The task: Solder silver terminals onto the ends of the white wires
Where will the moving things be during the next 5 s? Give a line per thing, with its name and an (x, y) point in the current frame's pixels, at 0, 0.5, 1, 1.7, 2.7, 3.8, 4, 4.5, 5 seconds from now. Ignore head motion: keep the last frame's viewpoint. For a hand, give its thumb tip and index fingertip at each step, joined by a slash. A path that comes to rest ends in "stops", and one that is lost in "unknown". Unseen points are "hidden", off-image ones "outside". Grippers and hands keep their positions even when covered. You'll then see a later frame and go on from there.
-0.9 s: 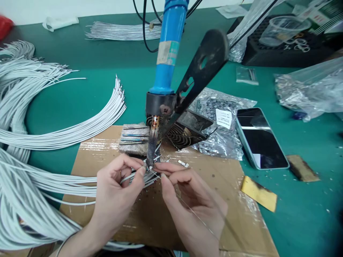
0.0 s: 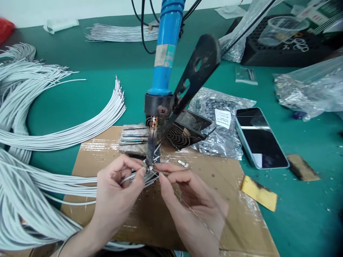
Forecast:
right hand: (161, 176)/(163, 188) (160, 175)/(162, 187) (160, 175)/(162, 187) (160, 175)/(162, 186) (160, 174)/(162, 188) (158, 174)/(157, 183) (158, 175)/(158, 184) (158, 174)/(156, 181) (157, 173)/(155, 180)

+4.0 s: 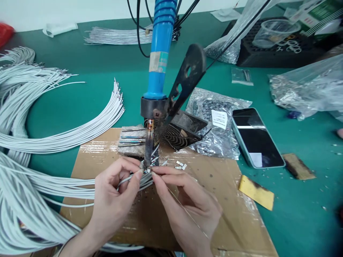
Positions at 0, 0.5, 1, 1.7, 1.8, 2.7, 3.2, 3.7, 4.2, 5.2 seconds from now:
thin solder wire: (182, 206) (182, 207) (182, 206) (243, 206) (242, 208) (228, 225) (242, 226) (203, 240) (178, 243) (185, 236)
white wire: (125, 180) (125, 180) (127, 179) (132, 248) (144, 242) (144, 208) stops
white wire: hidden hidden hidden hidden hidden (110, 195) (106, 194) (127, 211) (127, 212) (124, 216)
small silver terminal: (148, 171) (149, 170) (148, 171) (171, 245) (168, 238) (160, 199) stops
small silver terminal: hidden hidden hidden (193, 181) (193, 181) (193, 181) (208, 190) (162, 216) (135, 213) (145, 222)
left hand: (140, 168)/(141, 178) (141, 168)/(142, 177) (142, 168)/(143, 177) (150, 230)/(154, 243) (135, 223)/(144, 227) (103, 200)/(113, 197) (99, 208)/(109, 203) (138, 208)/(135, 219) (136, 206)/(132, 220) (135, 210)/(138, 224)
right hand: (156, 176)/(156, 185) (156, 175)/(154, 182) (155, 174)/(153, 182) (270, 194)/(217, 182) (264, 194)/(213, 185) (193, 178)/(192, 182) (209, 183)/(206, 184) (162, 205)/(159, 206) (138, 210)/(129, 209) (143, 212)/(140, 211)

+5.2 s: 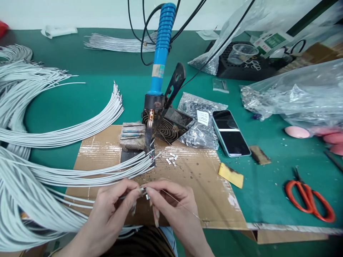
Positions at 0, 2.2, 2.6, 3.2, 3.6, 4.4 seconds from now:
red-handled scissors: (307, 196) outside outside outside outside (155, 240)
thin solder wire: (178, 202) hidden outside hidden hidden hidden
white wire: (128, 196) outside outside outside (110, 240) (117, 227)
small silver terminal: (147, 196) (166, 177) stops
left hand: (137, 189)/(140, 202) outside outside (117, 249)/outside (130, 225)/(131, 236) (127, 220)/(131, 231)
right hand: (145, 188)/(142, 190) outside outside (139, 248)/outside (147, 233)/outside (151, 221)/(168, 245)

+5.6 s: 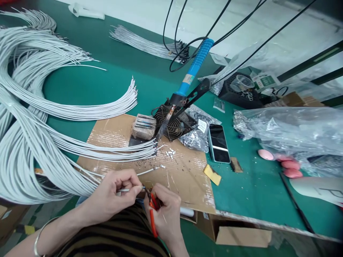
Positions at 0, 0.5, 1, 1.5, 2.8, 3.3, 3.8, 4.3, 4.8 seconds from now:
red-handled scissors: (152, 205) (162, 192) (149, 196) (149, 198) (176, 185) (148, 195) (149, 196) (149, 196) (202, 185)
white wire: (126, 190) (126, 178) (127, 182) (128, 184) (126, 179) (126, 180) (127, 182) (126, 185) (124, 185)
left hand: (140, 194)/(134, 204) (136, 172)/(131, 185) (135, 176)/(132, 188) (136, 177)/(133, 189) (132, 173)/(130, 187) (134, 174)/(130, 188) (135, 174)/(131, 187) (137, 178)/(129, 188) (135, 177)/(127, 189)
right hand: (157, 189)/(166, 207) (156, 178)/(165, 196) (146, 185)/(156, 201) (147, 186)/(157, 203) (167, 169)/(173, 188) (144, 182)/(156, 200) (146, 184)/(154, 200) (148, 184)/(154, 200) (183, 171)/(185, 194)

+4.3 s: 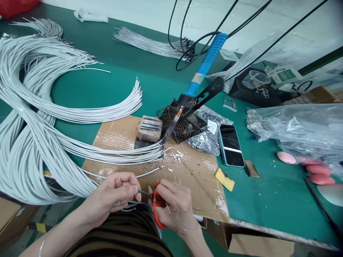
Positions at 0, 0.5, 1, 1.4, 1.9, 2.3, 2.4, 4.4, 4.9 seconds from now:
red-handled scissors: (156, 201) (215, 193) (155, 201) (154, 203) (154, 203) (227, 201) (208, 200) (258, 190) (258, 190)
white wire: (132, 191) (130, 190) (134, 184) (134, 185) (134, 187) (124, 180) (130, 180) (135, 175) (145, 176)
left hand: (144, 185)/(136, 194) (142, 183)/(134, 195) (143, 177)/(137, 192) (140, 179)/(137, 192) (142, 180)/(139, 194) (134, 173)/(132, 186) (135, 174)/(134, 186) (143, 168)/(141, 180) (159, 177)/(151, 184)
right hand: (155, 189)/(162, 207) (193, 176)/(196, 202) (153, 188)/(163, 207) (152, 189)/(162, 206) (152, 187)/(161, 207) (205, 182)/(205, 206) (195, 178)/(198, 200) (301, 193)/(292, 222) unknown

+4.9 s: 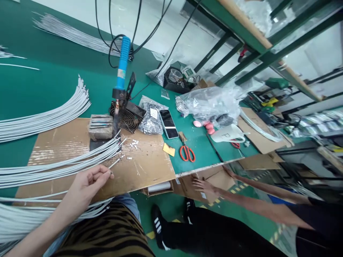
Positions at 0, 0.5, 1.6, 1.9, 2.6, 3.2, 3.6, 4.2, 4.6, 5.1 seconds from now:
yellow sponge: (169, 149) (169, 149) (169, 149) (167, 149) (113, 142) (113, 145) (111, 144) (156, 139) stops
thin solder wire: hidden hidden hidden hidden (138, 152) (136, 155) (136, 158) (137, 162) (137, 166) (134, 164)
white wire: (103, 175) (102, 170) (101, 169) (100, 167) (91, 150) (97, 151) (103, 152) (97, 160) (98, 169) (103, 168)
left hand: (115, 170)/(113, 180) (111, 166)/(111, 175) (109, 162)/(108, 174) (106, 160)/(108, 171) (108, 145)/(104, 138) (110, 146)/(112, 145) (109, 146)/(117, 145) (105, 153)/(104, 157) (109, 159)/(109, 166) (108, 166)/(112, 169)

